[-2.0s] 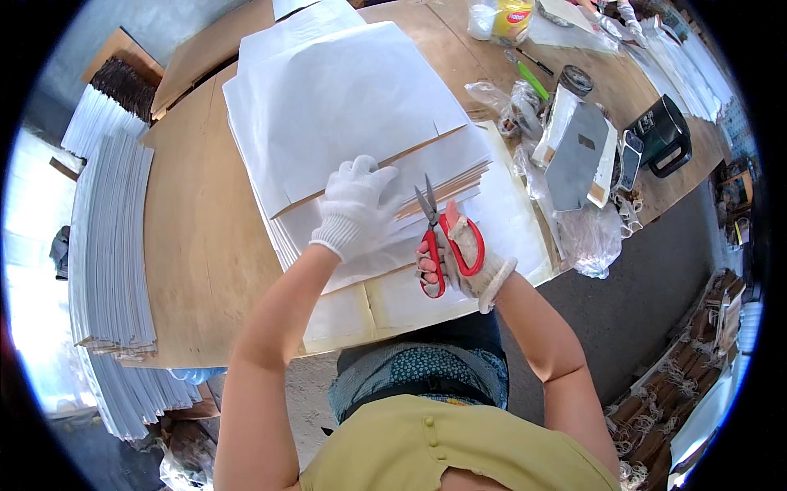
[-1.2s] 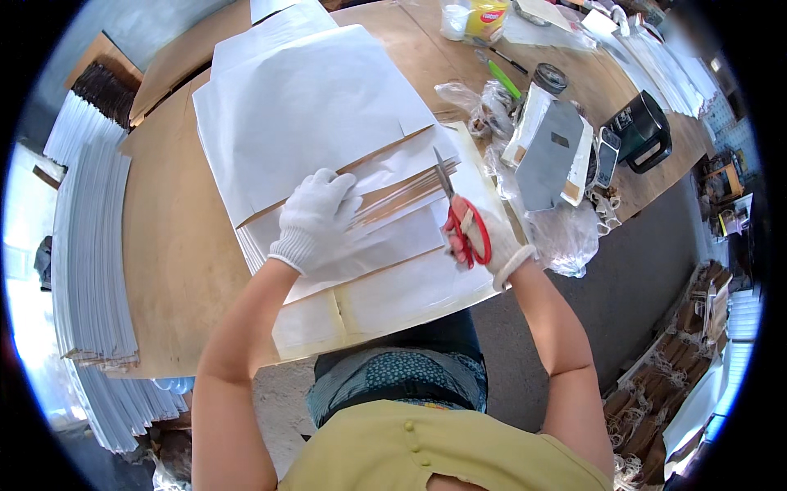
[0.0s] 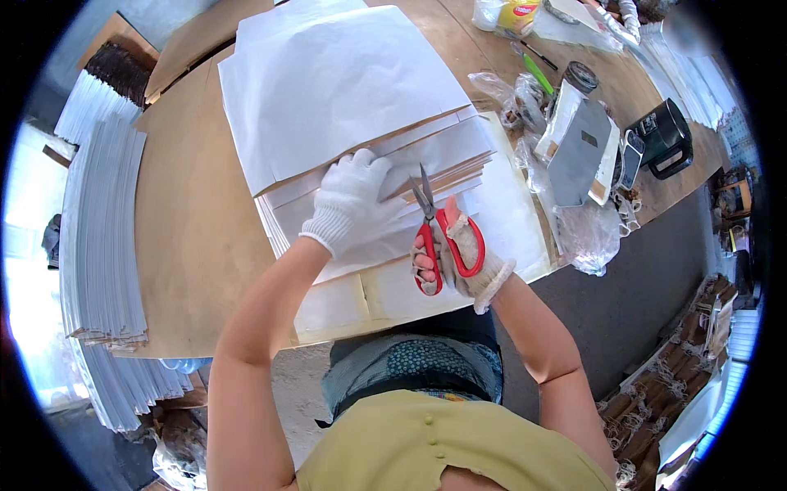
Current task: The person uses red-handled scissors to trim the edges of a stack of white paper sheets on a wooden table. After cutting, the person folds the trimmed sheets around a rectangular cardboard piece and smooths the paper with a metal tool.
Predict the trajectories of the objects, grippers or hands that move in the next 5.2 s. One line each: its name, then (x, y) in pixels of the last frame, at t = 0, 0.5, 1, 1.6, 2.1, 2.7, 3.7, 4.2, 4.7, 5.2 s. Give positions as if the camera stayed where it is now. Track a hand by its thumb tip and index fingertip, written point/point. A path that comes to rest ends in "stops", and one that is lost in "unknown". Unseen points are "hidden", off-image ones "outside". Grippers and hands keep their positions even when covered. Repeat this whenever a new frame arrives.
red-handled scissors: (437, 225) (475, 213) (347, 282) (348, 285) (431, 235) (444, 224) (478, 213) (344, 272) (413, 262) (429, 228)
white paper sheet: (342, 92) (341, 91) (326, 85) (329, 63) hidden hidden (351, 67) (334, 58) hidden hidden
white paper sheet: hidden hidden hidden hidden (352, 123) (352, 123) (404, 159) (391, 155) (307, 42) (347, 89)
white paper sheet: hidden hidden hidden hidden hidden hidden hidden hidden (347, 142) (361, 156)
left hand: (385, 190)/(386, 166) (379, 183)/(379, 170) (382, 184)/(383, 165) (340, 133)/(337, 127) (385, 177)/(387, 154) (397, 195)/(390, 167) (382, 189)/(380, 166) (386, 183)/(393, 154) (332, 26)/outside (386, 192)/(382, 167)
right hand: (459, 195)/(419, 245) (474, 201)/(464, 229) (336, 282)/(344, 302) (346, 290)/(347, 307) (453, 216)/(408, 257) (461, 192)/(424, 240) (476, 203)/(466, 230) (331, 273)/(346, 296) (420, 244)/(398, 277) (453, 202)/(412, 248)

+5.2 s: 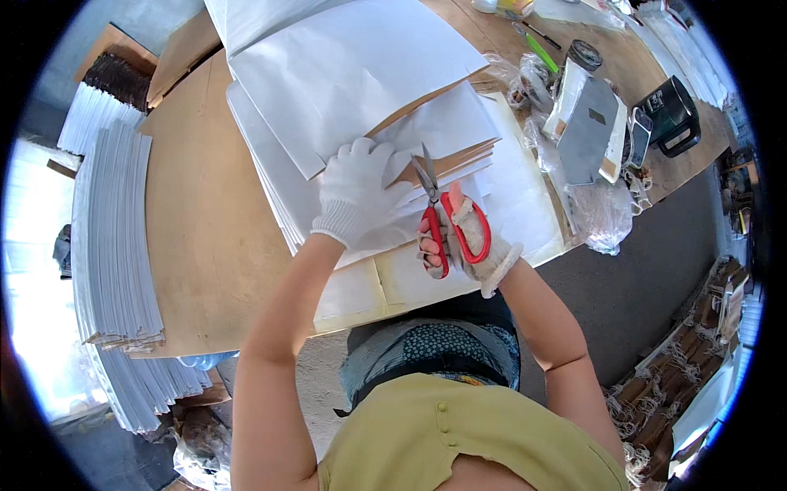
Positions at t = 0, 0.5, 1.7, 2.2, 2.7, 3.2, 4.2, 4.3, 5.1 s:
red-handled scissors: (440, 210) (472, 206) (437, 245) (427, 244) (458, 224) (438, 233) (366, 268) (367, 270) (470, 229)
white paper sheet: (350, 76) (349, 98) hidden hidden hidden hidden hidden hidden hidden
white paper sheet: (369, 141) (393, 146) outside outside (288, 29) (288, 29) (288, 29) (288, 29) hidden
white paper sheet: hidden hidden (357, 114) (357, 114) (357, 114) (354, 112) (348, 104) stops
left hand: (396, 176)/(390, 152) (372, 178)/(377, 158) (358, 108)/(359, 99) (342, 66)/(324, 31) (402, 188)/(388, 165) (394, 175)/(383, 158) (379, 157)/(384, 147) (372, 150)/(378, 140) (379, 173)/(378, 163)
right hand: (463, 183)/(424, 231) (470, 194)/(461, 223) (441, 232)/(426, 264) (425, 247)/(417, 265) (470, 207)/(438, 244) (440, 217)/(427, 253) (355, 271)/(363, 287) (359, 276)/(367, 291) (475, 204)/(461, 240)

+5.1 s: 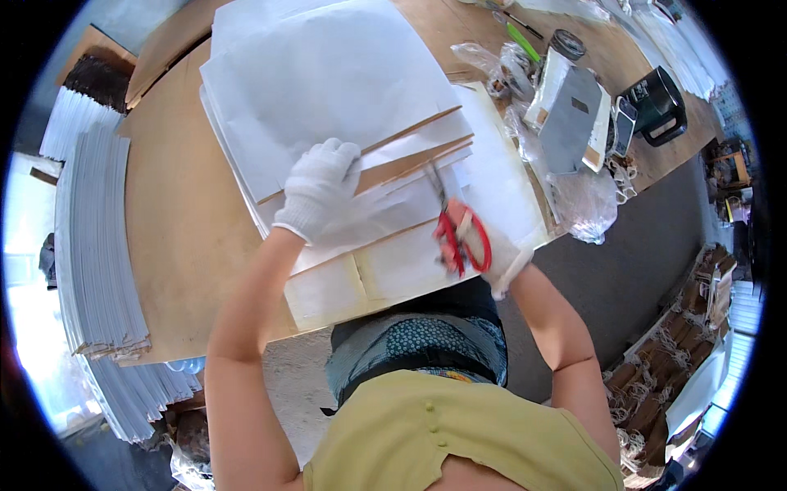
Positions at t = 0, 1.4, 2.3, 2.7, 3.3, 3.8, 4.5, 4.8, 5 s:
red-handled scissors: (450, 221) (419, 221) (444, 230) (435, 211) (467, 197) (342, 280) stops
white paper sheet: (326, 92) (322, 81) (326, 84) (329, 84) (323, 85) (326, 75) (323, 79) (317, 76) (312, 88)
left hand: (356, 166)/(355, 156) (365, 179)/(361, 156) (388, 190)/(367, 172) (397, 185)/(370, 166) (360, 181)/(360, 171) (363, 178)/(369, 165) (365, 177)/(375, 166) (365, 180)/(370, 166) (316, 170)/(327, 148)
right hand: (454, 195)/(441, 232) (426, 199)/(406, 245) (445, 207)/(433, 247) (433, 195)/(422, 233) (461, 189)/(453, 215) (331, 287)/(345, 305) stops

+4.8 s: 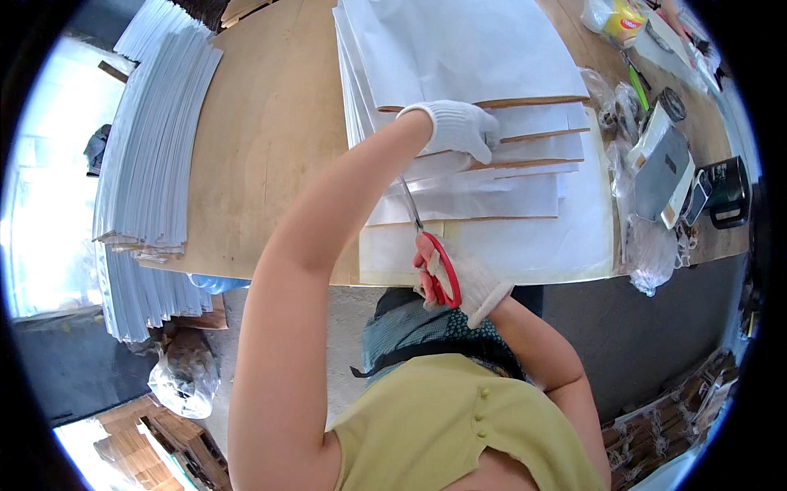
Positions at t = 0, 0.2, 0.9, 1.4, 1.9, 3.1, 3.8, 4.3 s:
red-handled scissors: (428, 243) (432, 244) (437, 252) (438, 251) (426, 240) (506, 244) (524, 223) (524, 232)
white paper sheet: (455, 47) (458, 55) (458, 55) (458, 55) (458, 55) outside hidden hidden
left hand: (483, 158)/(487, 147) (464, 128)/(473, 113) (341, 184)/(348, 174) (341, 189)/(348, 179) (354, 192)/(361, 183) (453, 7)/outside (490, 172)/(494, 140) (483, 152)/(485, 131)
right hand: (420, 243)/(419, 271) (423, 248)/(421, 271) (436, 243)/(428, 275) (434, 252)/(428, 271) (424, 243)/(417, 260) (514, 239)/(486, 256) (541, 206)/(501, 238) (538, 213)/(506, 240)

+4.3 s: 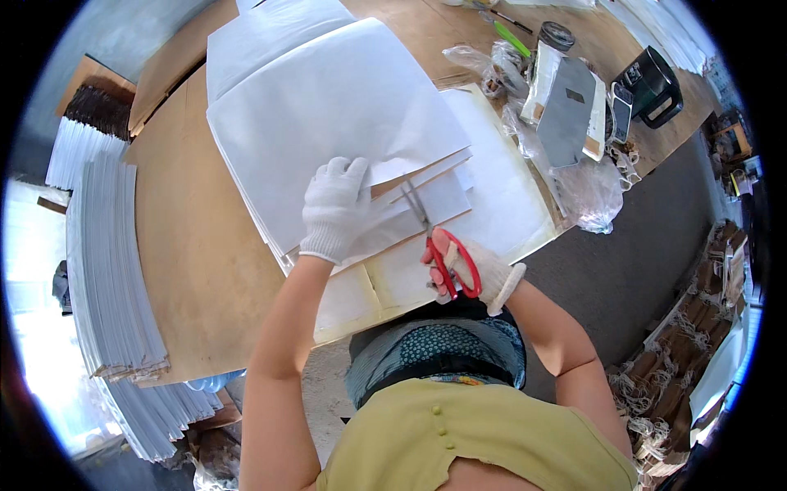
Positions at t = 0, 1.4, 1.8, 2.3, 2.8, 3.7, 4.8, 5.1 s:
red-handled scissors: (438, 242) (420, 229) (423, 222) (426, 217) (420, 207) (462, 202) (394, 260) (413, 232)
white paper sheet: (332, 120) (251, 52) (242, 42) (333, 113) (333, 113) (328, 113) hidden hidden
white paper sheet: hidden (328, 129) (328, 129) (328, 129) (380, 188) (384, 169) (269, 46) (245, 37)
left hand: (370, 184)/(366, 163) (354, 172)/(351, 153) (379, 195)/(370, 168) (367, 196)/(368, 169) (385, 197)/(375, 164) (358, 185)/(352, 168) (298, 85)/(295, 55) (363, 196)/(360, 170)
right hand: (441, 219)/(427, 255) (439, 201)/(404, 253) (434, 191)/(406, 244) (435, 178)/(408, 233) (431, 182)/(408, 233) (459, 188)/(452, 218) (394, 257)/(387, 279) (426, 197)/(392, 249)

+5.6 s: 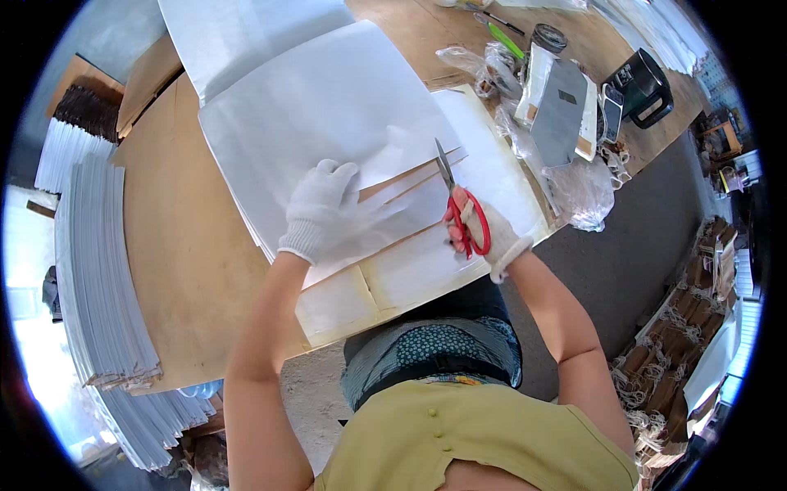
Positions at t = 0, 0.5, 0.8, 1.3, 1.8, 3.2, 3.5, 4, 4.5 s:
red-handled scissors: (456, 200) (324, 282) (347, 282) (414, 227) (456, 219) (499, 235) (488, 214) (485, 211) (479, 215)
white paper sheet: (320, 123) (308, 124) (309, 110) (313, 121) (316, 122) (316, 122) (316, 122) (312, 113) (231, 8)
left hand: (351, 189)/(351, 172) (348, 182)/(352, 169) (331, 162)/(334, 151) (369, 196)/(359, 172) (357, 198)/(354, 175) (252, 232)/(249, 216) (266, 263)/(258, 252) (278, 176)/(287, 199) (393, 192)/(375, 141)
right hand: (451, 193)/(445, 222) (313, 281)/(328, 301) (338, 275)/(348, 301) (424, 201)/(403, 253) (449, 209)/(446, 239) (493, 234)/(494, 216) (487, 222)/(488, 213) (488, 227)/(489, 205) (481, 227)/(486, 208)

